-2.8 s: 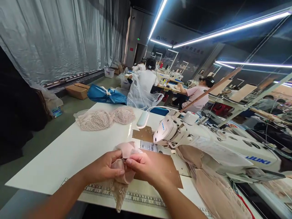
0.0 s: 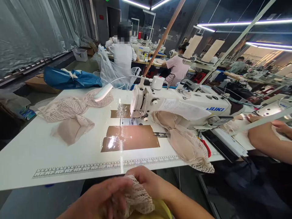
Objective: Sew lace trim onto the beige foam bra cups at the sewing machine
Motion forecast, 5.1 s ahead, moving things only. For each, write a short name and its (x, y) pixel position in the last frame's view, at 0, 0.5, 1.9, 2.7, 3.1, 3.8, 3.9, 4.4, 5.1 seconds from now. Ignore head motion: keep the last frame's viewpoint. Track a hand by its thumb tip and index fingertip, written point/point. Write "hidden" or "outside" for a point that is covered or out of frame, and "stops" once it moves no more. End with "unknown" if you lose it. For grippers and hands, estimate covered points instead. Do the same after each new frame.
beige foam bra cup with lace: (136, 197) (130, 176) (127, 158) (123, 162) (127, 160) (114, 127) (113, 124) (124, 131) (124, 122)
left hand: (112, 212)/(119, 178) (124, 172)/(122, 178) unknown
right hand: (124, 192)/(133, 191) (132, 173)/(129, 154) (129, 164)/(131, 160) (124, 159)/(128, 160) (127, 152)/(129, 156) (147, 133)/(147, 136) (146, 133)/(144, 135) (137, 136)/(136, 138) (138, 130)/(133, 128)

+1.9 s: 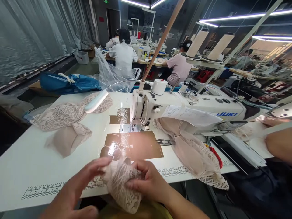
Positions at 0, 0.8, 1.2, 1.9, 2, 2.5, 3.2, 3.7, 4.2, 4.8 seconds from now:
beige foam bra cup with lace: (123, 184) (119, 189) (123, 188) (108, 144) (106, 139) (120, 146) (120, 135) (119, 133) (111, 136) (70, 149)
beige foam bra cup with lace: (68, 139) (68, 139) (68, 139) (68, 139) (68, 139) (68, 139) (68, 139) (68, 139) (68, 139) (45, 157)
right hand: (127, 188)/(130, 179) (122, 177)/(127, 179) (126, 170)/(129, 173) (149, 146)/(148, 148) (147, 144)/(146, 147) (138, 145)/(137, 148) (139, 138)/(134, 136) (140, 140)/(134, 136) (139, 138)/(132, 134) (118, 165)/(113, 160)

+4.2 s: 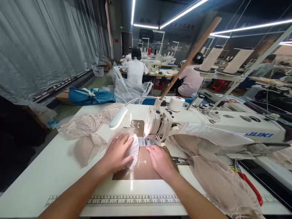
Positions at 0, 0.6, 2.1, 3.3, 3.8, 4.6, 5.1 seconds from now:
beige foam bra cup with lace: (125, 149) (87, 158) stops
beige foam bra cup with lace: (88, 149) (67, 167) hidden outside (135, 191) outside (138, 202)
left hand: (130, 153)/(133, 139) (71, 170)/(70, 175) (108, 201)/(114, 165) (131, 195)/(139, 188) (137, 176)/(137, 168) (140, 205)/(139, 193) (116, 195)/(120, 195)
right hand: (153, 152)/(146, 147) (135, 184)/(130, 177) unknown

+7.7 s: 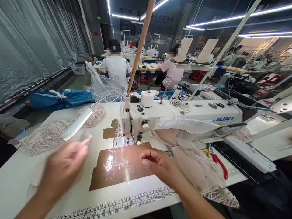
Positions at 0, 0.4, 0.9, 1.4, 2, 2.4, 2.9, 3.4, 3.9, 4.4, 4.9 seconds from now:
beige foam bra cup with lace: hidden (112, 158) (111, 153) (111, 148) (111, 146) (116, 185) (120, 180) (114, 172) (110, 162) stops
right hand: (142, 160)/(139, 159) (134, 158)/(130, 160) (134, 154)/(129, 152) (136, 156)/(129, 150) (135, 154)/(127, 149) (135, 156)/(128, 156) (135, 157)/(130, 154) (135, 155)/(130, 153) (139, 152)/(132, 153) (142, 173)/(133, 171) (144, 175)/(132, 171)

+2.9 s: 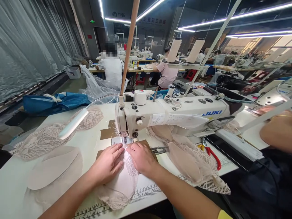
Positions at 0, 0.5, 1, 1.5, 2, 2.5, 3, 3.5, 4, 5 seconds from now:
beige foam bra cup with lace: (119, 178) (112, 171) (108, 161) (107, 163) (106, 163) (105, 163) (105, 162) (106, 162) (106, 149) (105, 141)
left hand: (121, 160)/(125, 148) (113, 155)/(126, 144) (118, 157)/(117, 163) (117, 163)/(125, 163) (119, 164)/(126, 164) (119, 165)/(128, 163) (116, 164)/(127, 154) (115, 161)/(126, 152) (116, 149)/(125, 143) (117, 144)/(126, 141)
right hand: (133, 155)/(128, 152) (132, 153)/(128, 151) (136, 150)/(129, 152) (140, 169)/(131, 169) (141, 172)/(130, 168) (138, 166)/(130, 165) (139, 167)/(131, 166) (137, 166)/(132, 165) (133, 156)/(130, 156) (131, 149)/(125, 146)

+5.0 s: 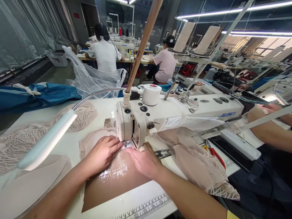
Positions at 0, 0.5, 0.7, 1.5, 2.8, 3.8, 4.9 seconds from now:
beige foam bra cup with lace: (100, 146) (107, 170) (107, 171) (108, 162) (106, 150) (104, 153) (100, 152)
left hand: (116, 149)/(127, 145) (116, 160)/(118, 161) (119, 161)/(125, 156) (116, 158)/(126, 151) (121, 162)/(127, 154) (121, 159)/(125, 153) (122, 159)/(126, 156)

